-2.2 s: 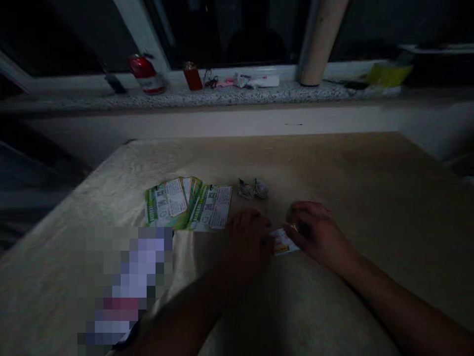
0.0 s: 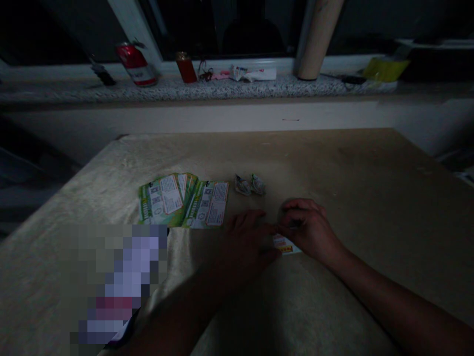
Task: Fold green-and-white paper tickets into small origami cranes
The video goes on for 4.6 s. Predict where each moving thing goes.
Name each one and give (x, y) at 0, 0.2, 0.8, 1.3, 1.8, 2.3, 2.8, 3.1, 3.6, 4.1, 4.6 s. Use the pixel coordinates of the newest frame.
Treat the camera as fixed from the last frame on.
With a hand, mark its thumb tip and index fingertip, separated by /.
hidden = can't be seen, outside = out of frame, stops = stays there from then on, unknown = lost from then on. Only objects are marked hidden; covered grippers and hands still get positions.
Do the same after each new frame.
folded green-and-white paper ticket: (284, 244) (287, 244) (290, 240) (286, 243) (290, 240) (289, 241) (292, 244) (290, 243) (294, 241) (292, 240) (281, 226)
left hand: (275, 253)/(279, 233) (275, 254)/(276, 237) (276, 254)/(275, 239) (274, 254)/(273, 238) (277, 255)/(274, 238) (276, 254)/(273, 238) (276, 252)/(283, 234) (276, 254)/(279, 233) (280, 257)/(274, 235) (280, 240)/(280, 239) (268, 225)/(270, 229)
right hand: (278, 226)/(283, 228) (280, 227)/(286, 229) (293, 221)/(300, 224) (284, 225)/(292, 227) (298, 220)/(303, 216) (290, 227)/(290, 222) (288, 224)/(289, 224) (289, 226)/(290, 224) (298, 222)/(297, 217) (298, 215)/(293, 222) (292, 224)/(294, 224)

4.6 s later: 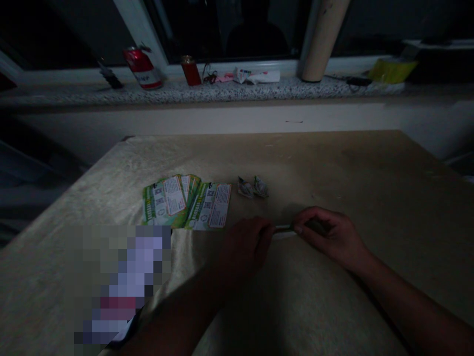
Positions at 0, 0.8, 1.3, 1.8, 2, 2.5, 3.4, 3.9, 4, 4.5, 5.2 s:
folded green-and-white paper ticket: (284, 229) (282, 230) (289, 231) (287, 240) (294, 246) (292, 244) (290, 246) (289, 246) (289, 247) (289, 243) (282, 234)
left hand: (271, 227)/(273, 232) (263, 223)/(268, 218) (271, 249)/(285, 237) (280, 260)/(280, 258) (283, 263)/(285, 262) (281, 254)/(282, 255) (279, 256)/(284, 258) (276, 245)/(273, 253) (276, 243)/(272, 252) (281, 255)/(275, 255) (281, 239)/(280, 232)
right hand: (295, 228)/(297, 228) (301, 230)/(298, 236) (305, 221)/(300, 226) (302, 229)/(299, 236) (302, 235)/(294, 244) (291, 244)/(290, 248) (290, 250)/(286, 251) (289, 249)/(284, 253) (289, 249)/(283, 252) (291, 247)/(285, 250) (290, 242)/(290, 244)

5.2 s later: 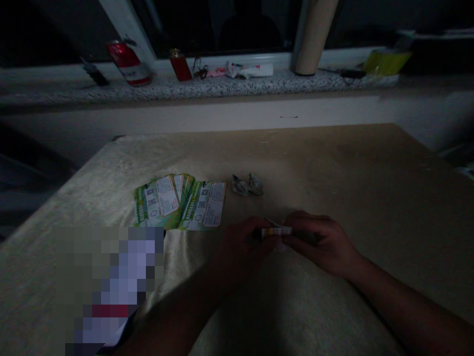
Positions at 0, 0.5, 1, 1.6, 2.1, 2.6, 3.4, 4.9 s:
folded green-and-white paper ticket: (277, 232) (281, 241) (273, 247) (274, 249) (277, 249) (278, 248) (277, 243) (285, 244)
left hand: (276, 237)/(276, 230) (275, 233)/(270, 235) (266, 232)/(265, 236) (266, 234)/(270, 232) (273, 240)/(272, 238) (277, 248)/(272, 235) (279, 262)/(273, 236) (281, 249)/(282, 255)
right hand: (285, 240)/(285, 242) (288, 229)/(291, 236) (284, 229)/(284, 234) (279, 228)/(283, 230) (280, 226)/(283, 229) (285, 241)/(283, 232) (286, 248)/(280, 228) (283, 236)/(286, 244)

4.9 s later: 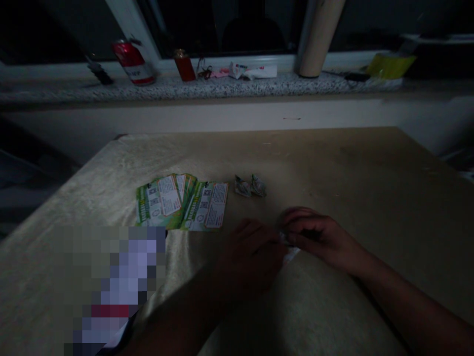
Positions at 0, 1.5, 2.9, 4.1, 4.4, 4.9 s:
folded green-and-white paper ticket: (288, 246) (284, 235) stops
left hand: (285, 251)/(285, 258) (275, 242)/(272, 244) (271, 238)/(268, 242) stops

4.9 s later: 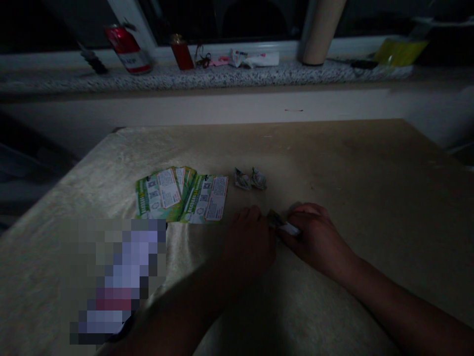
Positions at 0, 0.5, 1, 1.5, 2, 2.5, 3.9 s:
folded green-and-white paper ticket: (282, 224) (282, 230) (282, 230) (282, 230) (283, 218) (284, 214) (280, 216)
left hand: (271, 229)/(267, 233) (270, 229)/(267, 233) (271, 228)/(268, 232) (271, 229)/(269, 232) (272, 219)/(269, 231) (270, 220)/(267, 231) (267, 218)/(265, 229)
right hand: (282, 231)/(287, 237) (288, 240)/(291, 243) (290, 238)/(288, 242) (291, 238)/(291, 243) (291, 226)/(289, 231) stops

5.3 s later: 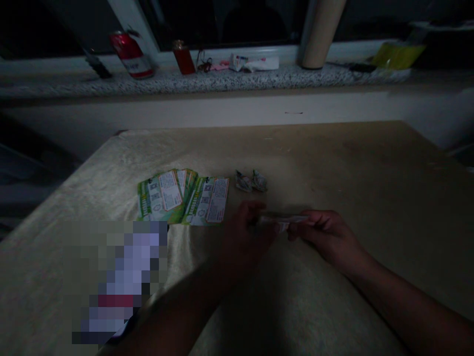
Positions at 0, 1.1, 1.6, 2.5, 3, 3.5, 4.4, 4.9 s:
left hand: (276, 225)/(264, 209) (287, 234)/(290, 237) (285, 233)/(289, 240) (289, 236)/(296, 247) (286, 233)/(289, 240) (283, 231)/(286, 240) (282, 228)/(285, 231) (283, 229)/(286, 234)
right hand: (290, 226)/(292, 237) (290, 233)/(293, 251) (294, 228)/(297, 253) (294, 230)/(296, 251) (286, 238)/(295, 257) (285, 241)/(288, 257) (277, 252)/(289, 266) (291, 229)/(292, 238)

